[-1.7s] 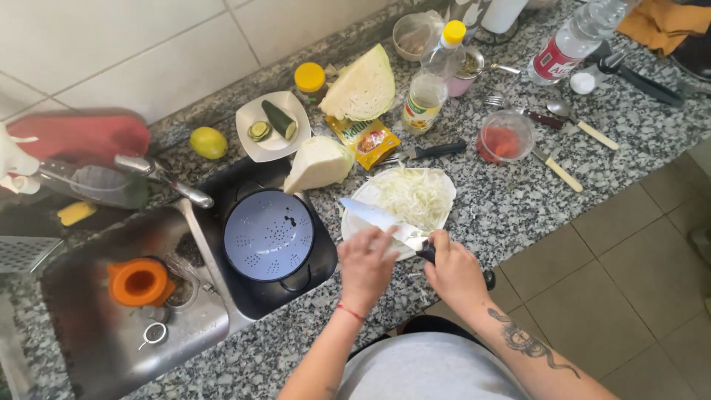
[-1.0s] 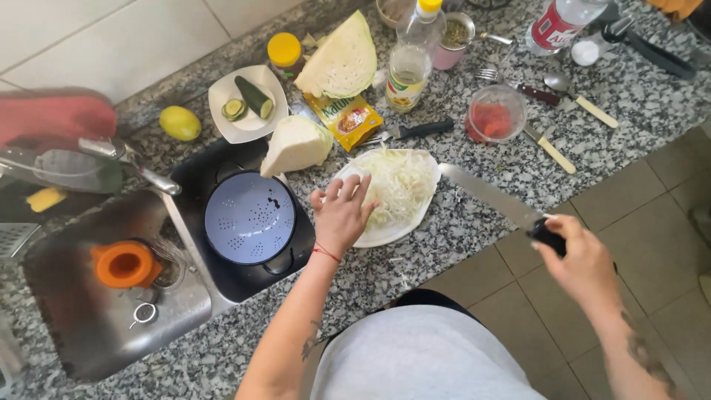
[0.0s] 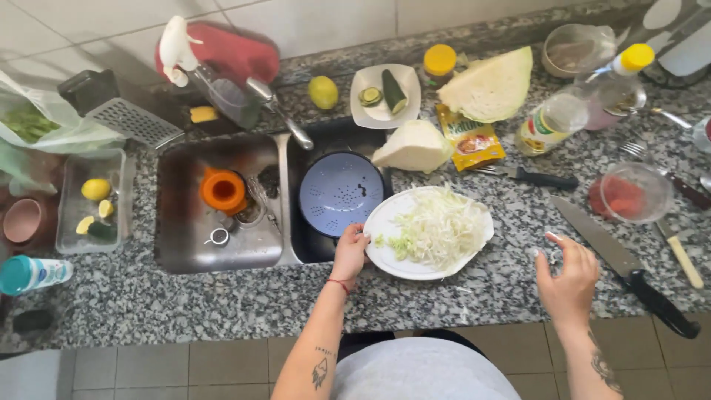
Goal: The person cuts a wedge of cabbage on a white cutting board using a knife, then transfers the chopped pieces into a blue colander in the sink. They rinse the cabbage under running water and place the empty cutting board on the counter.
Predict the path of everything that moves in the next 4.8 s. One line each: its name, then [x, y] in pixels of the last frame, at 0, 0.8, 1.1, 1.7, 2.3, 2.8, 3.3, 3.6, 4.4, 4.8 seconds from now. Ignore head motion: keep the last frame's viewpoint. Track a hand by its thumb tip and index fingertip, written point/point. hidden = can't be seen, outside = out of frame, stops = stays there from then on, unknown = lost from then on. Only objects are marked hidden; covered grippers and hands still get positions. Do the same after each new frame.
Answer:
white plastic cutting board: [429, 232] [288, 187] [294, 182] [292, 180] [289, 176] [286, 185] [267, 185] [275, 195] [265, 214] [253, 215]
pile of shredded cabbage: [438, 227] [306, 180] [338, 178] [348, 189] [348, 189] [348, 189] [348, 189] [341, 177] [339, 193] [339, 193]
left hand: [368, 235]/[368, 230] [260, 183]/[261, 179] [270, 177]/[270, 171] [272, 180]/[270, 171] [269, 180]/[266, 172] [266, 188]/[264, 180] [244, 195]/[238, 188] [241, 200]/[237, 195] [230, 216]/[223, 211] [215, 218]/[208, 211]
right hand: [542, 253]/[550, 237] [275, 189]/[275, 179] [325, 186]/[330, 169] [323, 183]/[332, 178] [314, 215]/[313, 203] [318, 210]/[316, 196] [309, 216]/[315, 201] [341, 179]/[348, 172] [428, 266]/[423, 249] [447, 281]/[467, 269]

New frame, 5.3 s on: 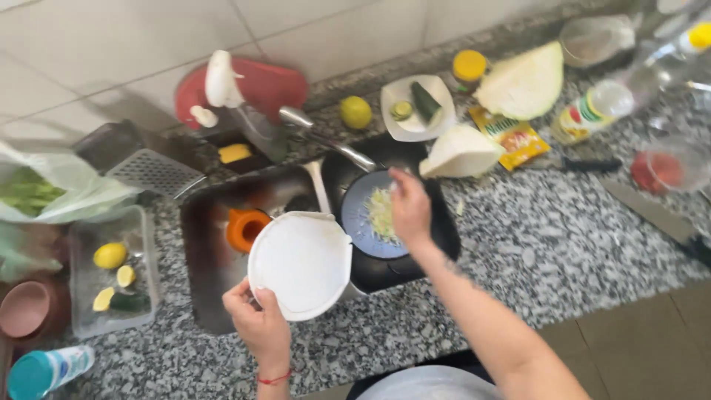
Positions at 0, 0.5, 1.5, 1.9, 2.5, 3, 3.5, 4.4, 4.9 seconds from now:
white plastic cutting board: [300, 266] [318, 243] [367, 213] [368, 203] [329, 225] [390, 171] [404, 193] [284, 248] [283, 248]
pile of shredded cabbage: [383, 213] [383, 213] [383, 213] [383, 213] [383, 213] [383, 213] [376, 210] [363, 205] [360, 207]
left hand: [259, 291]/[246, 285] [277, 270]/[273, 266] [346, 190]/[346, 187] [338, 181]/[340, 178] [271, 237]/[271, 232] [346, 222]/[330, 204] [356, 207]/[349, 207] [237, 267]/[232, 266] [237, 267]/[232, 263]
right hand: [398, 187]/[392, 172] [306, 121]/[292, 116] [367, 191]/[373, 180] [354, 164]/[358, 142] [383, 194]/[379, 189] [423, 126]/[416, 122] [462, 149]/[458, 144] [375, 214]/[364, 182] [369, 228]/[364, 189]

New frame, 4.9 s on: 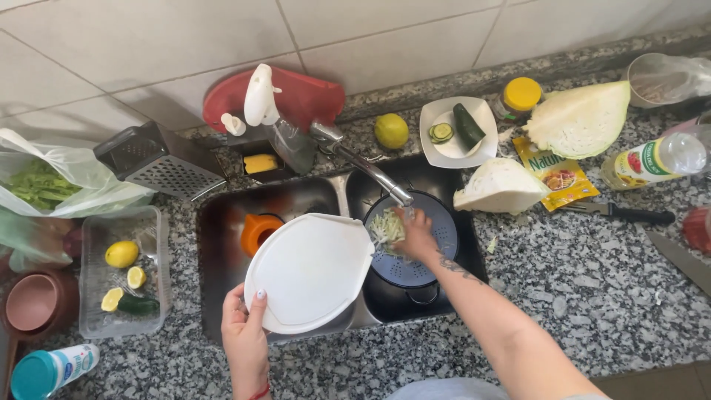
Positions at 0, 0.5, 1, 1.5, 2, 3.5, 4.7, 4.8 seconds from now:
pile of shredded cabbage: [388, 229] [390, 230] [391, 232] [394, 236] [385, 241] [400, 229] [409, 246] [409, 246]
right hand: [393, 250]/[391, 208] [410, 237]/[400, 210] [402, 237]/[396, 213] [405, 231]/[389, 211] [396, 252]/[382, 230] [390, 221]/[391, 214] [398, 229]/[382, 211] [395, 215]/[386, 206]

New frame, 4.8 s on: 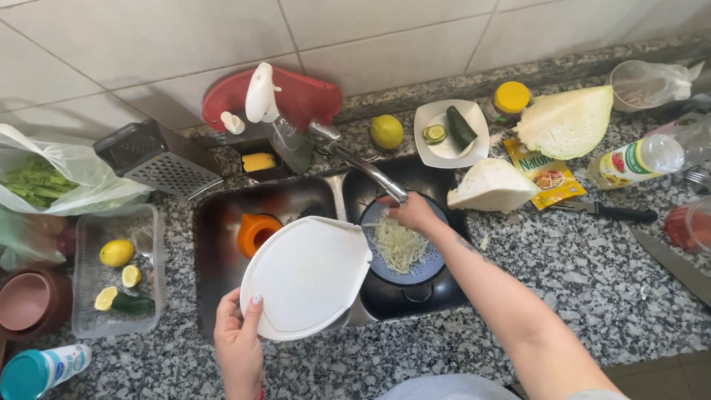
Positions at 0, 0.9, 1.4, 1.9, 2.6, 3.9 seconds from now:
pile of shredded cabbage: [400, 243] [400, 243] [400, 243] [395, 237] [389, 234] [402, 232]
right hand: [388, 212]/[379, 204] [492, 258]/[488, 242] [392, 212]/[386, 215] [392, 246]/[377, 242] [400, 254]/[373, 240] [392, 210]/[389, 200]

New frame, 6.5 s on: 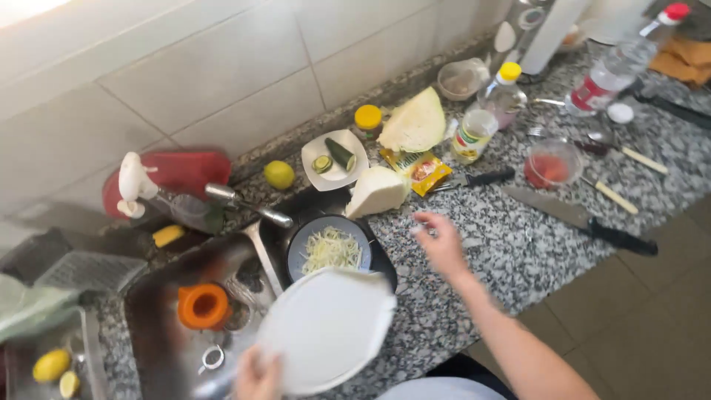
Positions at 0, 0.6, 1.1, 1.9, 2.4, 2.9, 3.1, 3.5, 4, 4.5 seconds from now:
white plastic cutting board: [325, 329] [477, 247] stops
small cabbage wedge: [378, 191] [378, 191] [382, 190] [373, 199] [254, 298] outside outside outside outside outside
large cabbage wedge: [414, 123] [414, 123] [409, 134] [407, 125] [327, 283] outside outside outside outside outside
left hand: [306, 344]/[296, 332] [400, 215]/[366, 197] [387, 202]/[357, 176] [381, 211]/[345, 197] [233, 344]/[220, 306] outside outside outside outside [332, 363]/[330, 351]
right hand: [416, 233]/[413, 217] [411, 138]/[435, 101] [404, 108]/[428, 104] [405, 112]/[425, 85] [310, 264]/[315, 244] outside outside outside [235, 373]/[242, 356] [511, 229]/[511, 227]

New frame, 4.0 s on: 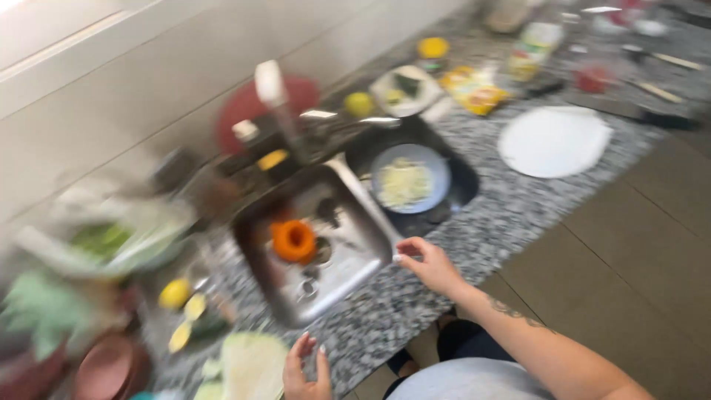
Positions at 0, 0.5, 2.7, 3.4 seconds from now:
white plastic cutting board: [554, 141] [554, 141] [665, 201] [606, 216]
left hand: [321, 351]/[305, 336] [478, 270]/[474, 260] [510, 223]/[509, 227] [362, 237]/[356, 250]
right hand: [397, 259]/[398, 249] [658, 176]/[654, 176] outside [679, 210]/[675, 196]

